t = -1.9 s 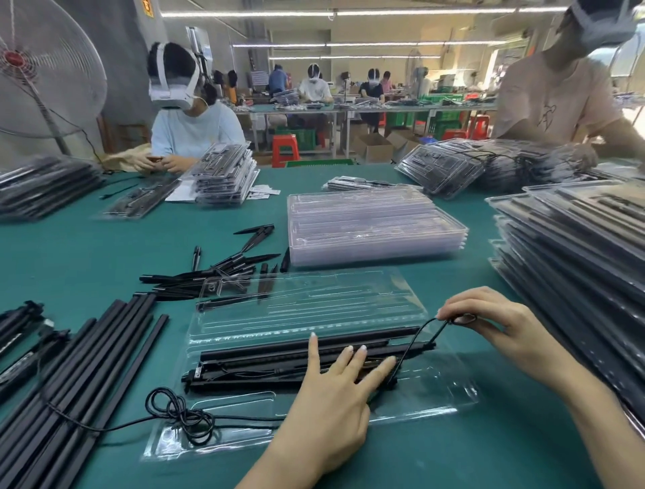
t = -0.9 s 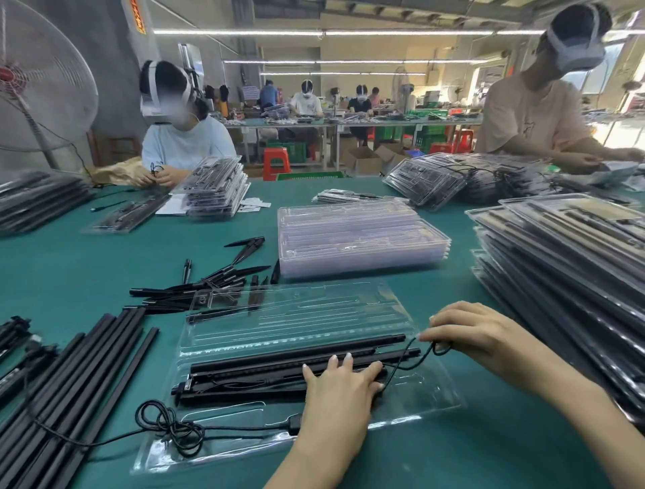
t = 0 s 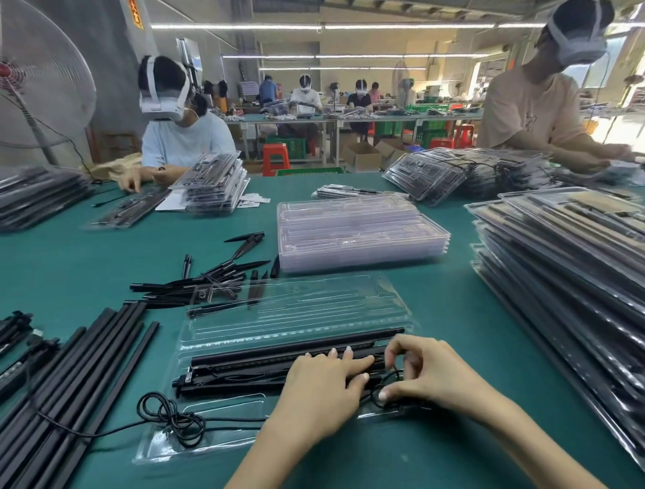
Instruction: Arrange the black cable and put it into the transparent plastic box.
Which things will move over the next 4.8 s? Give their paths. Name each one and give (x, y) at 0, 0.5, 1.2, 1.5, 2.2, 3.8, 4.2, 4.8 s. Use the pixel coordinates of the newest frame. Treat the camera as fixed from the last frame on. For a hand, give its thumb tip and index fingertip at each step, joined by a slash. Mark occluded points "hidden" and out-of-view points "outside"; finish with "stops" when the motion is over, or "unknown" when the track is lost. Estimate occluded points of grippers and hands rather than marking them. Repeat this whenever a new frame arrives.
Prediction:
black cable with inline controller: (277, 419) (283, 417) (294, 416) (304, 414) (301, 416) hidden hidden hidden
left hand: (365, 369)/(376, 345) (360, 377)/(383, 349) (382, 421)/(383, 385) (389, 473)/(372, 406) (386, 412)/(373, 373) unknown
right hand: (376, 399)/(385, 374) (374, 384)/(383, 376) (397, 398)/(389, 392) (398, 394)/(385, 389) (401, 391)/(389, 390) unknown

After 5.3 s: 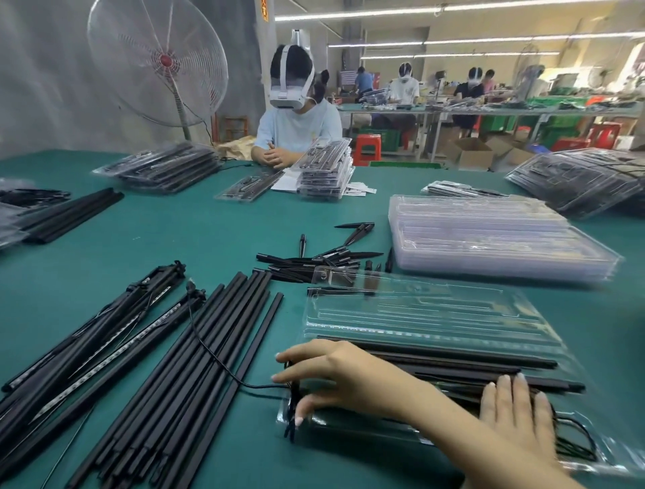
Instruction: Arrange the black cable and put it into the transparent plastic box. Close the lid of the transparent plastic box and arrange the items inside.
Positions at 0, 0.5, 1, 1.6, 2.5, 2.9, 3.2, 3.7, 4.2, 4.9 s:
black cable with inline controller: hidden hidden hidden hidden hidden hidden (430, 423) (426, 421) (430, 425) (439, 432)
clear plastic clamshell box: (443, 368) (443, 368) (443, 368) hidden hidden hidden hidden (454, 394) stops

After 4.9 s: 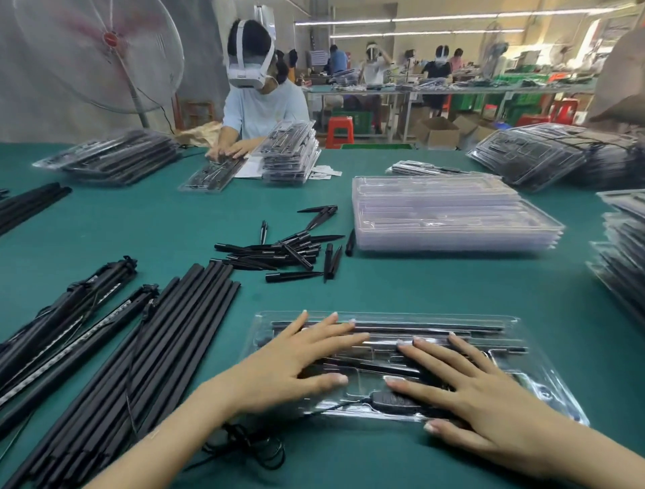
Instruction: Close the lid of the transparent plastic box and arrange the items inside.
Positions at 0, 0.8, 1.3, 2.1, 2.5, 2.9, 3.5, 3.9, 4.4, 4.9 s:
clear plastic clamshell box: (401, 368) (401, 369) (392, 367) (393, 369) (388, 369) (381, 369) stops
left hand: (349, 378)/(370, 330) (326, 402)/(353, 385) (385, 350)/(400, 313) (396, 365)/(390, 305) (405, 386)/(403, 295) (403, 387)/(407, 302) (489, 346)/(469, 294) (525, 371)/(523, 328) (530, 382)/(511, 309) (542, 396)/(519, 321)
right hand: (420, 412)/(391, 365) (420, 414)/(390, 371) (412, 387)/(385, 362) (387, 386)/(395, 310) (397, 386)/(404, 304) (393, 386)/(406, 309) (531, 375)/(550, 350) (531, 394)/(536, 337) (535, 395)/(477, 285) (530, 386)/(442, 295)

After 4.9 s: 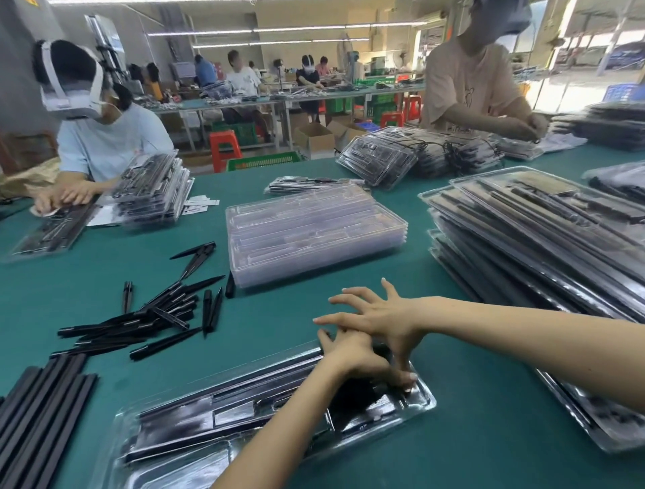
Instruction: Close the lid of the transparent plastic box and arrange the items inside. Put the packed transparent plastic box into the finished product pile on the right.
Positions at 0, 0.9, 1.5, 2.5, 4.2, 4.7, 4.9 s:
black cable with inline controller: (307, 446) (307, 446) (290, 432) (331, 362) outside (615, 199) (607, 201)
clear plastic clamshell box: (270, 413) (288, 398) (279, 375) (317, 366) (609, 205) (515, 228) (523, 227)
left hand: (409, 382)/(386, 318) (308, 348)/(287, 311) (248, 379)/(228, 364) (280, 383)/(274, 383) outside (587, 230)/(506, 221) (582, 218)/(502, 220)
right hand: (399, 378)/(316, 318) (380, 332)/(372, 280) (388, 343)/(404, 369) (317, 417)/(315, 409) outside outside/(628, 196) (609, 177)/(597, 159)

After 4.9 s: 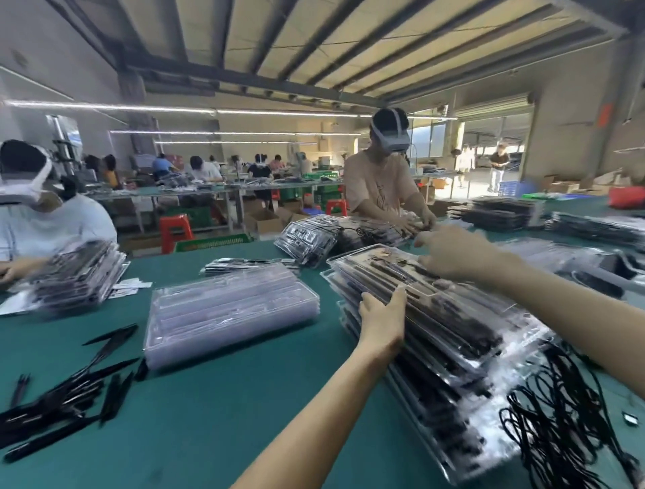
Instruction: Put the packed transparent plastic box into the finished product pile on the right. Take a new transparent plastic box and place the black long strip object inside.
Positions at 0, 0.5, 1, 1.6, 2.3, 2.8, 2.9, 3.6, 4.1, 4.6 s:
clear plastic clamshell box: (421, 294) (309, 268) stops
stack of empty clear plastic boxes: (229, 315) (229, 315) (229, 315) (229, 315) (225, 308) (227, 306) (227, 306) (212, 311) (181, 334) (177, 335)
clear plastic clamshell box: hidden hidden (224, 296) (224, 296) (225, 298) (229, 297) (229, 297) (212, 302) (189, 322) (187, 321)
left hand: (401, 285)/(364, 289) (220, 344)/(205, 317) (180, 361)/(176, 323) (175, 377)/(182, 336) (164, 395)/(177, 354) (164, 393)/(178, 350) (165, 390)/(179, 350) (137, 386)/(149, 350) (163, 384)/(165, 340) (214, 421)/(211, 368)
right hand: (419, 256)/(417, 243) (197, 302)/(202, 303) (183, 341)/(187, 337) (182, 335)/(187, 337) (183, 334)/(189, 338) (183, 335)/(186, 340) (184, 334)/(187, 340) (242, 328)/(240, 319) (221, 339)/(228, 342) (222, 344)/(229, 344)

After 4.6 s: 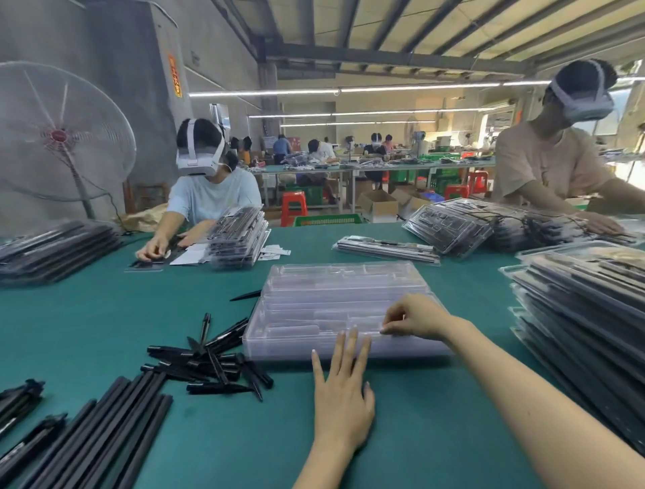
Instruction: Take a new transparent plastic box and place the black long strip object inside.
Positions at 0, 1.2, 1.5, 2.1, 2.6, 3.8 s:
clear plastic clamshell box: (347, 298) (351, 298) (351, 272) (349, 293) (353, 286) (367, 224)
left hand: (371, 411)/(369, 353) (360, 383)/(362, 331) (358, 384)/(361, 331) (350, 347)/(351, 321) (338, 351)/(344, 323) (334, 347)/(343, 309)
right hand: (381, 330)/(387, 332) (356, 319)/(354, 318) (352, 252)/(356, 258) (350, 307)/(345, 284) (355, 329)/(359, 327) (409, 206)/(412, 206)

